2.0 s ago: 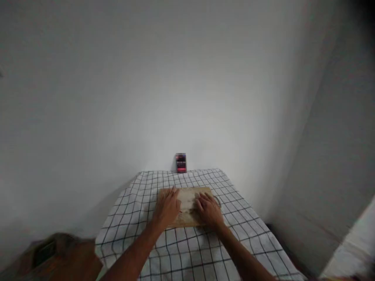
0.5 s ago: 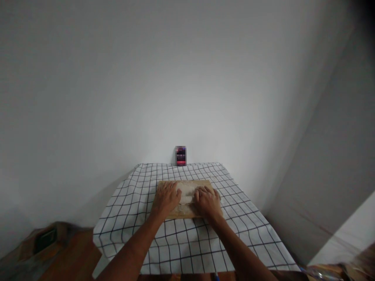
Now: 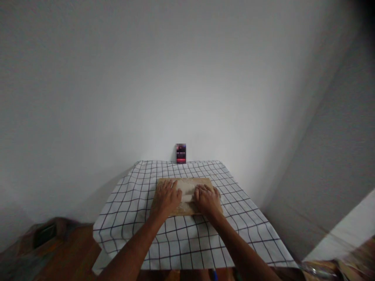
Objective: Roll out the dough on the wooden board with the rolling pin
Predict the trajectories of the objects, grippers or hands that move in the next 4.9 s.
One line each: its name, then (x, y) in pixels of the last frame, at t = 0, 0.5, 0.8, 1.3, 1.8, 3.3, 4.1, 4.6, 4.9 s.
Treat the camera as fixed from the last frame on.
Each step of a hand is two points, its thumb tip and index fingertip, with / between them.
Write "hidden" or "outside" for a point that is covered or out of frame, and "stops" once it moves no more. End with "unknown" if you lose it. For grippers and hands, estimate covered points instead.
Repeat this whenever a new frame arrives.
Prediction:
wooden rolling pin: (187, 198) (187, 198) (187, 200) (186, 196) (187, 194) (183, 206) (184, 206) (184, 207) (192, 199)
flattened dough: (186, 191) (186, 191) (186, 191) (186, 191) (186, 191) (185, 191) (184, 192) (179, 191) (178, 192)
right hand: (197, 190)/(194, 191) (197, 189)/(194, 189) (197, 192)/(194, 193) (196, 187)/(193, 187) (195, 183)/(193, 185) (194, 209)/(198, 203) (194, 210)/(198, 203) (194, 210)/(199, 204) (199, 205)/(202, 200)

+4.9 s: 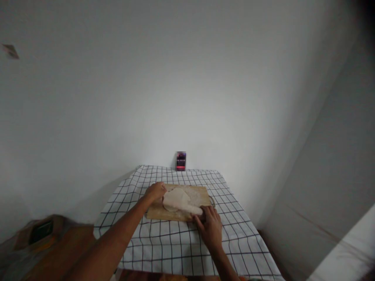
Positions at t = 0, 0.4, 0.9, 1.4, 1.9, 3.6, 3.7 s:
wooden rolling pin: (188, 208) (191, 201) (193, 200) (196, 201) (195, 202) hidden (210, 189)
left hand: (167, 192)/(165, 193) (170, 210)/(174, 205) (169, 211)/(174, 213) unknown
right hand: (194, 214)/(198, 210) (199, 210)/(202, 208) (199, 210)/(204, 207) (201, 211)/(205, 209) (202, 212)/(205, 210) unknown

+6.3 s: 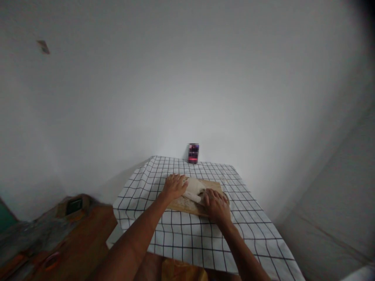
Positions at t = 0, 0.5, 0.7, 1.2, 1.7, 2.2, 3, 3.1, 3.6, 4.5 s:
wooden rolling pin: (193, 197) (196, 194) (198, 190) (197, 193) (198, 189) (197, 193) (197, 187) stops
left hand: (185, 182)/(186, 178) (189, 177)/(188, 175) (191, 175)/(188, 174) (189, 180)/(187, 178) (190, 175)/(186, 175) (189, 180)/(186, 179) (191, 171)/(187, 174) (191, 173)/(187, 176) stops
right hand: (206, 195)/(205, 192) (209, 186)/(208, 184) (210, 185)/(208, 185) (208, 191)/(206, 191) (210, 185)/(207, 183) (209, 189)/(207, 187) (207, 183)/(206, 184) (208, 183)/(206, 185) (205, 179)/(206, 183) (210, 188)/(204, 187)

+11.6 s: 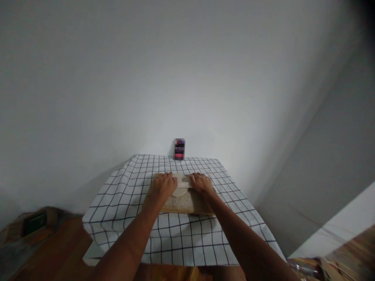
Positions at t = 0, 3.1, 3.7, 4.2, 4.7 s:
wooden rolling pin: (183, 184) (181, 177) (182, 179) (177, 174) (178, 176)
right hand: (192, 176)/(192, 179) (187, 170)/(189, 174) (189, 173)/(191, 176) (187, 168)/(189, 173) (188, 170)/(189, 173)

